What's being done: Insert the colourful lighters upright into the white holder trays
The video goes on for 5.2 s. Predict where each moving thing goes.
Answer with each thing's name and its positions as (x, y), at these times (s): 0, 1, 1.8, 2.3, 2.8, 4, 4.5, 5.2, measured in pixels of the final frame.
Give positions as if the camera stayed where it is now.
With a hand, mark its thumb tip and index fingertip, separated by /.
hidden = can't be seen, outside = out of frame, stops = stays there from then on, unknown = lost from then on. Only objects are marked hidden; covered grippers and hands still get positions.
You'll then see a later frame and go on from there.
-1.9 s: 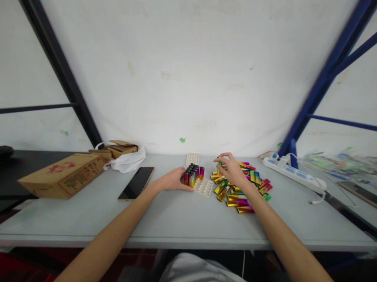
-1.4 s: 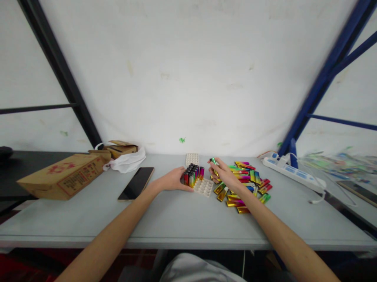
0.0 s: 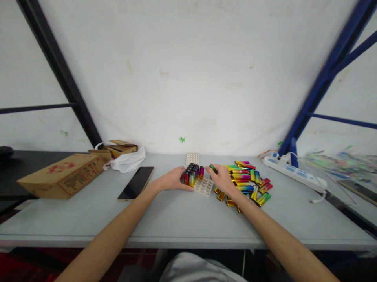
green and gold lighter: (214, 169) (205, 174) (201, 174) stops
blue and gold lighter: hidden hidden hidden (215, 176) (216, 175) (215, 161) (215, 166) (215, 168)
right hand: (206, 167)/(214, 176) (202, 170)/(201, 171) (199, 176)/(201, 172) (211, 164)/(212, 166) (215, 173)/(213, 172) (216, 161)/(211, 157) (210, 162)/(214, 170) (208, 165)/(215, 173)

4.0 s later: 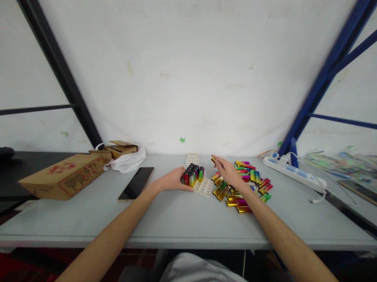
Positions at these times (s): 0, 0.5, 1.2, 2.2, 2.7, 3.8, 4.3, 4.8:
blue and gold lighter: (214, 161) (215, 167) (215, 168) (213, 169) (212, 167) (199, 178) stops
right hand: (216, 161)/(211, 158) (209, 162)/(214, 170) (207, 165)/(215, 174) (208, 169)/(213, 176) (206, 165)/(205, 168) (200, 175)/(199, 172) (224, 167)/(221, 164) unknown

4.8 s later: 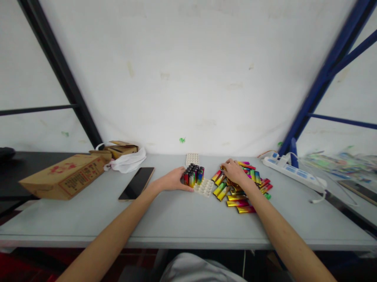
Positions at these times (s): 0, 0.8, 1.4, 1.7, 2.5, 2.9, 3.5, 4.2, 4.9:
green and gold lighter: hidden (224, 167) (215, 163) (215, 166) (213, 170) (211, 171) (211, 170) (204, 175) (198, 180)

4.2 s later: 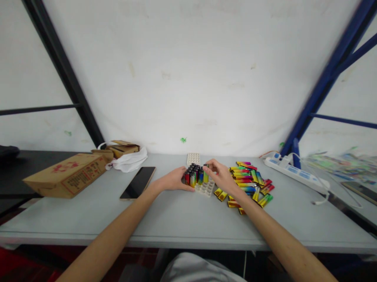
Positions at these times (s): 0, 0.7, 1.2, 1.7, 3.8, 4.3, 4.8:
green and gold lighter: (206, 175) (199, 180) stops
right hand: (204, 168)/(206, 169) (198, 181)/(200, 176) (204, 170)/(203, 166) (219, 173)/(216, 170) unknown

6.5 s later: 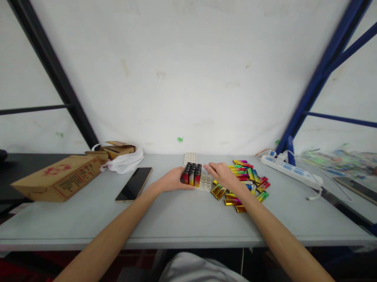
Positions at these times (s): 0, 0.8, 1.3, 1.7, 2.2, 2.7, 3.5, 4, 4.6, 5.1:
green and gold lighter: hidden (232, 167) (231, 165) (215, 162) (209, 167) (210, 169) (210, 169) (210, 168) (205, 171) (204, 172)
right hand: (204, 168)/(209, 175) (233, 167)/(230, 168) (229, 165)/(227, 164) (215, 160)/(215, 159) (207, 161)/(205, 168) (209, 165)/(213, 175) (208, 163)/(212, 174) (209, 158)/(204, 171) (205, 167)/(206, 165) (206, 174)/(205, 172)

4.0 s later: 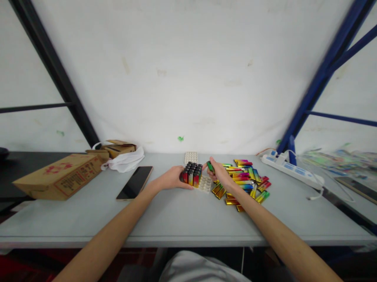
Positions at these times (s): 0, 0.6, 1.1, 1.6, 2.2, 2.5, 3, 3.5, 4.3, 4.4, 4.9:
green and gold lighter: (210, 167) (205, 170) stops
green and gold lighter: hidden hidden hidden (223, 165) (220, 156) (221, 163) (212, 168) (213, 168) (212, 168) (212, 167) (209, 170)
right hand: (209, 157)/(205, 170) (205, 166)/(207, 164) (207, 173)/(206, 171) (227, 166)/(225, 163) (220, 156)/(220, 156) (219, 154)/(217, 160) (203, 165)/(212, 175) (206, 166)/(212, 174) (205, 167)/(212, 174) (205, 165)/(210, 172) (206, 164)/(207, 167)

